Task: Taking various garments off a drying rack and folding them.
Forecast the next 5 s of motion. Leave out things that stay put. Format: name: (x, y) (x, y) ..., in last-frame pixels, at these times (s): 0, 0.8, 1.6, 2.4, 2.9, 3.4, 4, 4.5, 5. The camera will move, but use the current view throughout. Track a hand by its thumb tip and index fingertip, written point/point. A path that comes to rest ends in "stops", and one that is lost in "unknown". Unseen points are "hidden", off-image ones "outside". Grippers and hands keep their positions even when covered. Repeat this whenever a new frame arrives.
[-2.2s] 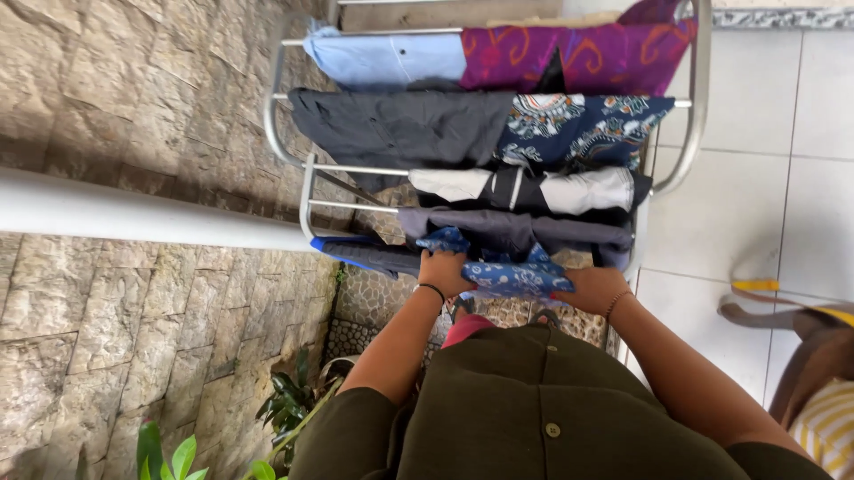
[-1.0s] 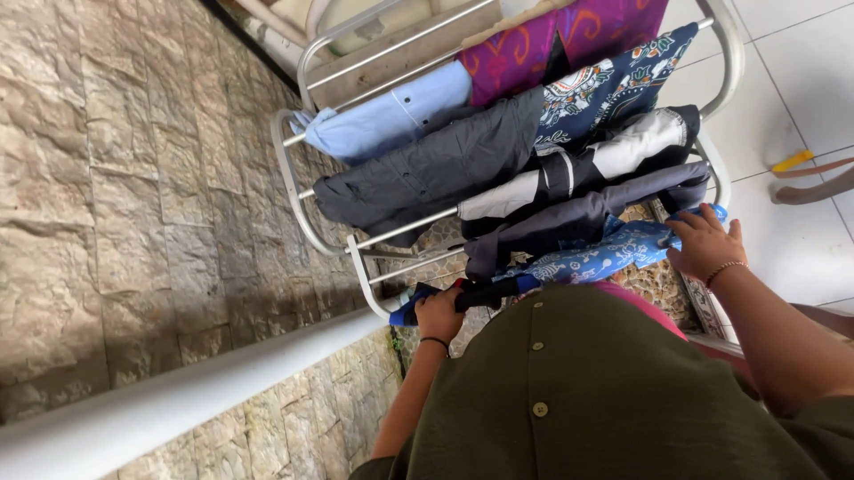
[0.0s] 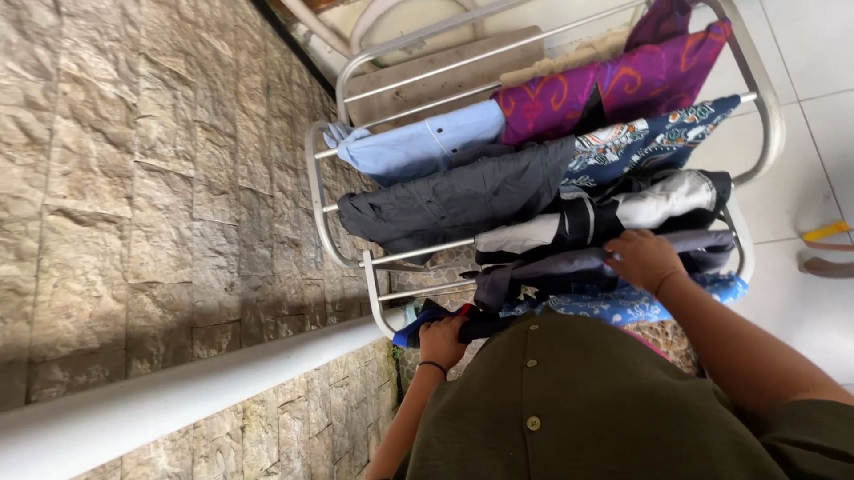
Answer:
grey-purple button-up shirt: (594, 264) (585, 255) (592, 246) (622, 282) (639, 303) (572, 289) (588, 278) (612, 277) (717, 254)
left hand: (466, 337)/(468, 321) (467, 336)/(467, 316) (469, 333)/(466, 303) (465, 296)/(457, 285) (533, 299)/(538, 274) (471, 285)/(483, 269) (507, 308)/(517, 310) (509, 282)/(510, 274) (459, 295)/(464, 304)
right hand: (608, 257)/(608, 244) (641, 225)/(634, 225) (689, 162)/(698, 156) unknown

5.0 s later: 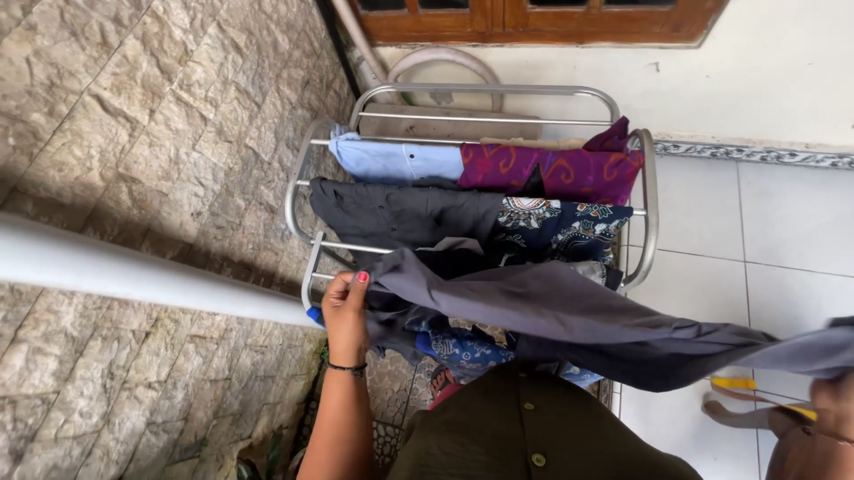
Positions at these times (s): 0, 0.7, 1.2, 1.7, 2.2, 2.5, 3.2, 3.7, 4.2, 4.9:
grey-purple button-up shirt: (574, 317) (515, 312) (545, 319) (507, 318) (516, 326) (519, 321) (531, 326) (506, 321) (523, 323) (516, 316)
left hand: (363, 274)/(365, 283) (522, 351)/(512, 322) (516, 347)/(510, 347) (531, 351)/(505, 366) (525, 382)/(525, 377) (535, 380)/(542, 374) (472, 322)/(479, 319) (412, 305)/(414, 298) (422, 294)/(401, 274) (448, 291)/(457, 288)
right hand: (850, 321)/(831, 317) (552, 345)/(547, 317) (638, 323)/(627, 317) (567, 375)/(550, 326) (562, 364)/(557, 364) (551, 396)/(531, 365) (590, 336)/(587, 322) (604, 342)/(598, 321) (619, 296)/(613, 291) (596, 345)/(594, 332)

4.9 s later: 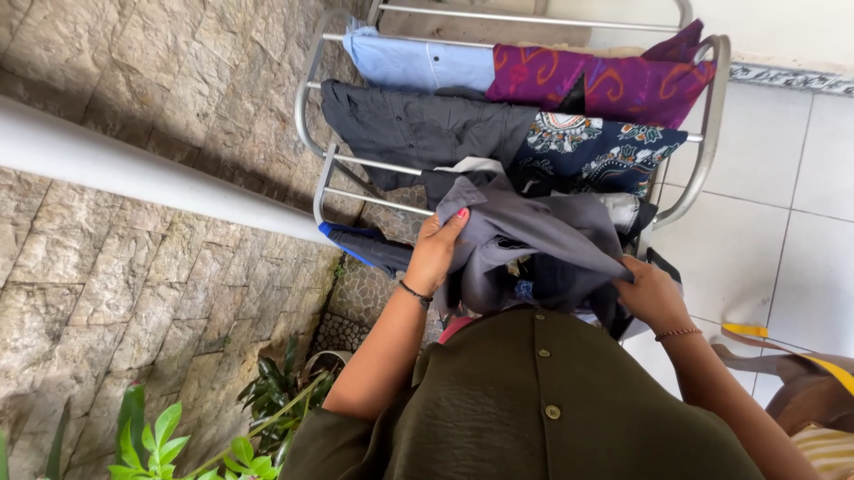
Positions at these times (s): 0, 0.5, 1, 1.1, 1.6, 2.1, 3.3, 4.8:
grey-purple button-up shirt: (534, 243) (618, 208) (523, 153) (498, 180) (514, 154) (510, 157) (504, 159) (505, 163)
left hand: (465, 211)/(474, 209) (380, 248)/(410, 224) (410, 257)/(469, 246) (422, 255)/(472, 242) (432, 272)/(463, 262) (438, 285)/(444, 296) (449, 254)/(451, 252) (444, 254)/(449, 253)
right hand: (614, 279)/(614, 266) (828, 154)/(845, 149) outside (475, 107)/(446, 83) (485, 267)/(482, 249) (476, 280)/(480, 281) (461, 254)/(463, 260) (448, 253)/(454, 258)

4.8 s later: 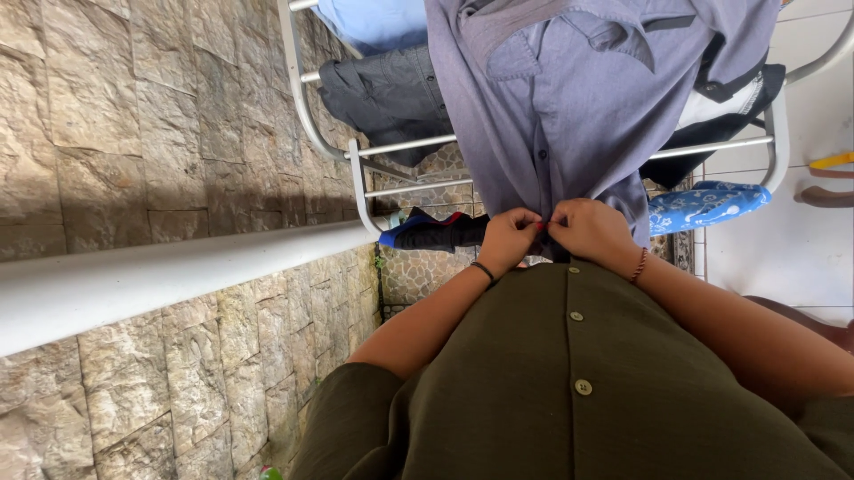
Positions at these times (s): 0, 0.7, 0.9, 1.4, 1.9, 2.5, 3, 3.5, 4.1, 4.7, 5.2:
grey-purple button-up shirt: (580, 93) (591, 82) (591, 73) stops
left hand: (536, 225)/(540, 220) (544, 179)/(543, 174) (550, 159)/(542, 157) (544, 165)/(541, 161) (546, 167)/(545, 166) (546, 167)/(546, 168) (544, 164)/(545, 166) (553, 162)/(555, 154) (551, 156)/(552, 142) (546, 103)/(548, 102) (544, 104)/(547, 104)
right hand: (549, 225)/(555, 226) (571, 235)/(565, 228) (578, 238)/(569, 230) (590, 190)/(580, 182) (559, 160)/(564, 152) (568, 161)/(568, 157) (562, 164)/(573, 164) (570, 146)/(571, 141) (568, 99)/(570, 100) (590, 103)/(597, 89) (562, 103)/(569, 94)

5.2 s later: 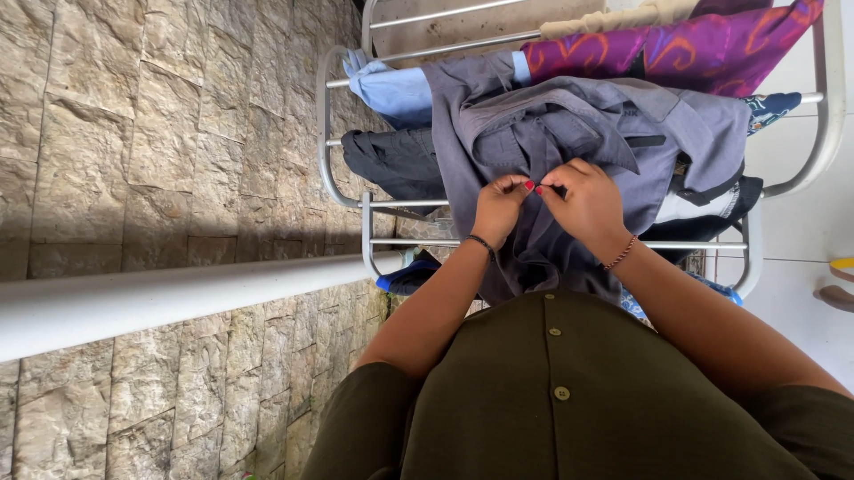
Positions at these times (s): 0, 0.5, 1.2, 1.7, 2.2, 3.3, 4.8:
grey-purple button-up shirt: (567, 167) (566, 165) (564, 163) (565, 165) (562, 164) (538, 167) (532, 163)
left hand: (530, 185)/(533, 185) (527, 183)/(533, 182) (531, 183)/(536, 181) (527, 142)/(529, 133) (528, 122)/(525, 133) (543, 158)/(548, 160) (538, 198)/(546, 198)
right hand: (542, 189)/(547, 183) (541, 188)/(550, 189) (544, 189)/(542, 185) (546, 153)/(554, 139) (561, 139)/(562, 132) (565, 165)/(562, 164) (549, 186)/(547, 191)

